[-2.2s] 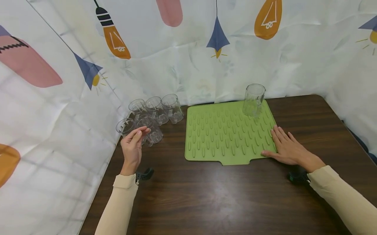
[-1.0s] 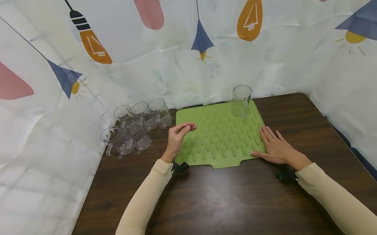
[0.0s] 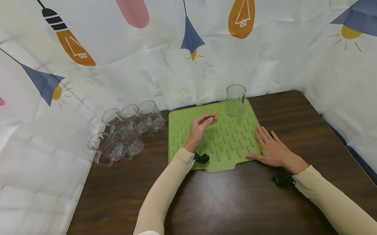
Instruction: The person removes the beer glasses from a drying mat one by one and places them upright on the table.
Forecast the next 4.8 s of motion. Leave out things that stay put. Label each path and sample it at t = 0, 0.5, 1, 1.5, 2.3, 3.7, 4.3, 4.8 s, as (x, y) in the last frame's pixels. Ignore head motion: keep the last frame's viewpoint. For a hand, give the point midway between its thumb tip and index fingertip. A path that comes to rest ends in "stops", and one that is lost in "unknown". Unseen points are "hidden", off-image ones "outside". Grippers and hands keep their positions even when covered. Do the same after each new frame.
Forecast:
clear glass beer mug with handle: (235, 101) (235, 101) (235, 101) (235, 100) (234, 102) (219, 110) (213, 112) (210, 114)
left hand: (209, 117) (222, 110) (232, 107) (236, 107) (232, 109) (213, 120) (204, 123) (199, 126)

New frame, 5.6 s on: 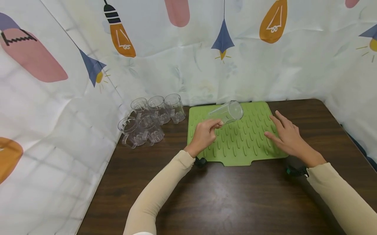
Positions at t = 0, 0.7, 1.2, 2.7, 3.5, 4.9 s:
left hand: (213, 124) (207, 129) (209, 131) (217, 134) (218, 137) (205, 121)
right hand: (264, 124) (257, 114) (248, 110) (231, 119) (230, 120) (234, 116)

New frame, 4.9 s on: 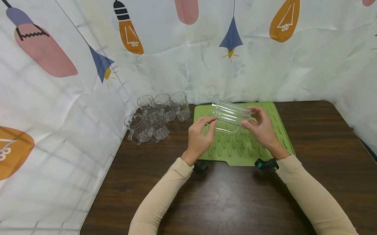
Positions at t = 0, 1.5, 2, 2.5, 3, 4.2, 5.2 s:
clear glass beer mug with handle: (232, 114) (230, 110) (228, 113) (227, 114) (226, 114) (218, 115) (210, 114)
left hand: (211, 120) (208, 125) (207, 124) (204, 122) (205, 123) (201, 121) (193, 122)
right hand: (241, 116) (240, 111) (238, 113) (236, 114) (237, 114) (246, 113) (268, 116)

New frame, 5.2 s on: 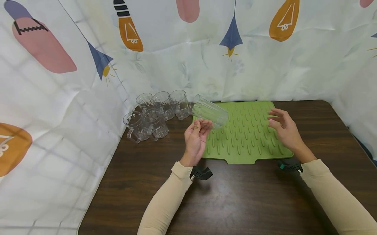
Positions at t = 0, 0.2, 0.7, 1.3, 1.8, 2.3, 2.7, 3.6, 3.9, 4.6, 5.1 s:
clear glass beer mug with handle: (210, 112) (208, 112) (198, 112) (188, 115) (179, 117) (178, 121) (175, 123) stops
left hand: (194, 120) (191, 120) (183, 120) (179, 123) (174, 127) (171, 131) (167, 133) (166, 134) stops
right hand: (267, 115) (271, 116) (273, 121) (270, 127) (266, 135) (265, 136) (266, 137) (269, 136) unknown

